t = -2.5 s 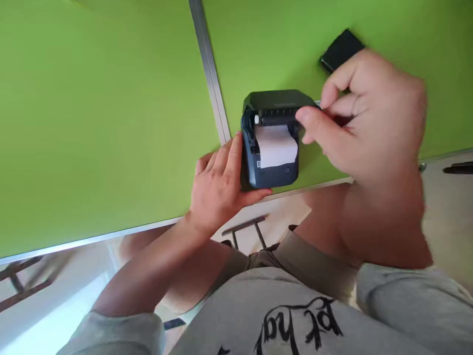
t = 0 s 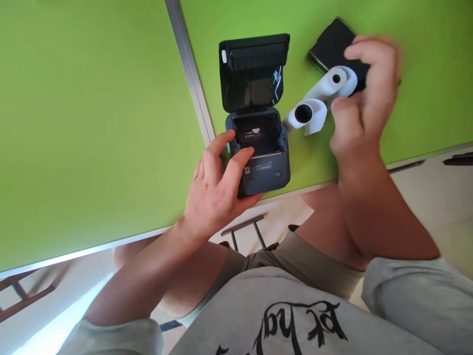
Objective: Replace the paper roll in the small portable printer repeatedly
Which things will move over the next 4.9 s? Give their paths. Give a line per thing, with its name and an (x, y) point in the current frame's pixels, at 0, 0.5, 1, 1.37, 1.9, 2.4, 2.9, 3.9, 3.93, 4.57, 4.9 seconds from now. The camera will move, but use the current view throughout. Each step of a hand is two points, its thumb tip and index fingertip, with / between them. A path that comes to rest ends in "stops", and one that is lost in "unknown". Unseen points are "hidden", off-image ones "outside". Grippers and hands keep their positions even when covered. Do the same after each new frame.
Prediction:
dark portable printer with hinged lid: (257, 142) (258, 142) (257, 142) (258, 142) (245, 124) (245, 124) (245, 124) (255, 145) (255, 146) (257, 142) (257, 142)
thin paper roll with wide black core: (305, 115) (306, 120) (305, 132) (309, 115) (241, 170) (254, 159) (249, 171) (257, 149) (257, 149) (263, 154) (263, 155)
left hand: (258, 189)/(253, 152) (259, 188)/(251, 146) (261, 187)/(252, 146) (262, 187)/(253, 145) (243, 209)/(244, 139) (267, 199)/(237, 129) (252, 207)/(242, 134) (242, 170)/(230, 125) (243, 169)/(231, 125) (261, 180)/(233, 122) (261, 182)/(234, 122)
right hand: (333, 105)/(340, 60) (288, 119)/(294, 109) (296, 141)/(287, 124) (293, 134)/(310, 97) (236, 170)/(245, 176) (273, 162)/(282, 172) (252, 165)/(268, 180) (270, 157)/(272, 166) (270, 158)/(271, 167) (284, 129)/(287, 82) (295, 113)/(292, 46)

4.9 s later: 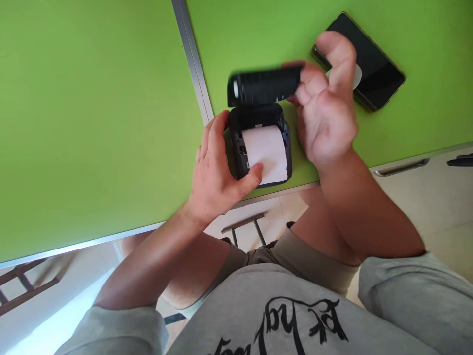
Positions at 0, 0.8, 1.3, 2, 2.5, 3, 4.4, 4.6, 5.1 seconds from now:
thin paper roll with wide black core: (265, 150) hidden hidden hidden hidden (262, 140) hidden (317, 121) (304, 116)
left hand: (262, 177)/(237, 116) (269, 170)/(248, 117) (275, 188)/(237, 123) (266, 193)/(232, 136) (266, 192)/(238, 132) (266, 191)/(236, 133) stops
right hand: (298, 107)/(296, 39) (262, 142)/(251, 114) (277, 119)/(255, 110) (283, 108)/(262, 111) (274, 129)/(263, 97) (283, 95)/(292, 104) unknown

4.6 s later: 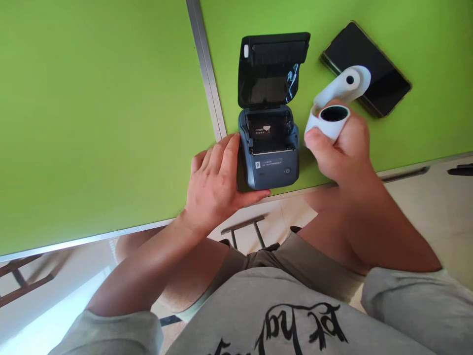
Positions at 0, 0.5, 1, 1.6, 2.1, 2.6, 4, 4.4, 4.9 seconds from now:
white paper roll with narrow core: (344, 85) (344, 85) (344, 85) (344, 85) (341, 92) (297, 116) (271, 144) (274, 156) hidden
thin paper roll with wide black core: (327, 123) (313, 119) (310, 122) stops
left hand: (275, 195)/(241, 135) (273, 194)/(242, 135) (273, 194)/(240, 135) (271, 195)/(243, 134) (273, 193)/(242, 134) (273, 192)/(244, 133) (268, 190)/(263, 155) (268, 189)/(264, 156) (264, 189)/(262, 144)
right hand: (306, 132)/(316, 135) (300, 127)/(302, 117) (289, 140)/(307, 102) (352, 104)/(379, 63) (315, 109)/(344, 69) (294, 131)/(289, 117) (317, 103)/(304, 115) (362, 51)/(332, 30) (277, 136)/(269, 110)

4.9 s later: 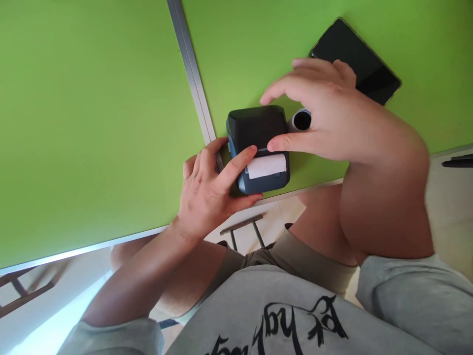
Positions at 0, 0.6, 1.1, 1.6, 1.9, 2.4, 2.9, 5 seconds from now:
white paper roll with narrow core: hidden hidden hidden hidden hidden hidden (262, 138) (384, 76)
left hand: (258, 192)/(253, 148) (266, 198)/(232, 135) (263, 201)/(235, 138) (262, 199)/(236, 138) (262, 198)/(237, 141) (265, 196)/(231, 141) (263, 191)/(231, 140) (261, 194)/(233, 138)
right hand: (267, 140)/(258, 113) (268, 141)/(257, 118) (274, 135)/(275, 119) (271, 141)/(266, 116) (273, 144)/(266, 110) (273, 144)/(262, 109) (268, 124)/(264, 129) (360, 75)/(351, 70)

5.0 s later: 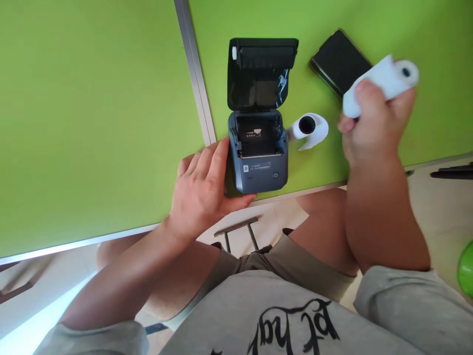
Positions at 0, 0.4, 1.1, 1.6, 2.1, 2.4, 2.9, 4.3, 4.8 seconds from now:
white paper roll with narrow core: (380, 86) (335, 95) stops
thin paper roll with wide black core: (307, 129) (307, 129) (308, 129) (301, 126) (308, 118) (270, 114) (263, 122) (261, 148) hidden
left hand: (258, 195)/(232, 137) (258, 195)/(232, 137) (259, 195)/(232, 139) (258, 196)/(231, 138) (260, 196)/(231, 139) (260, 194)/(232, 139) (261, 195)/(229, 140) (254, 192)/(254, 164) (252, 192)/(253, 151)
right hand: (357, 84)/(349, 79) (314, 101)/(325, 89) (295, 137)/(304, 112) (290, 139)/(293, 115) (312, 135)/(316, 102) (273, 124)/(269, 101) (267, 128)/(271, 129) unknown

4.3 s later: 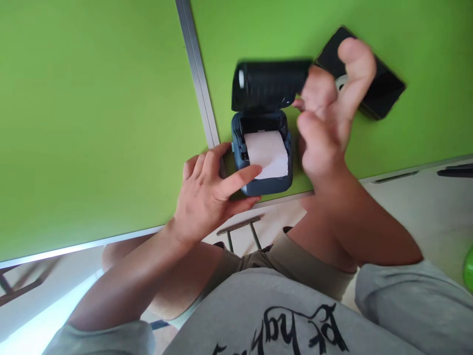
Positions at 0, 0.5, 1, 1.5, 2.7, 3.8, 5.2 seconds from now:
thin paper roll with wide black core: (265, 150) hidden hidden hidden (266, 148) (416, 101) (316, 118)
left hand: (258, 194)/(258, 166) (256, 193)/(257, 153) (263, 197)/(236, 135) (263, 197)/(237, 139) (265, 199)/(232, 141) (262, 200)/(236, 142) (262, 199)/(238, 139)

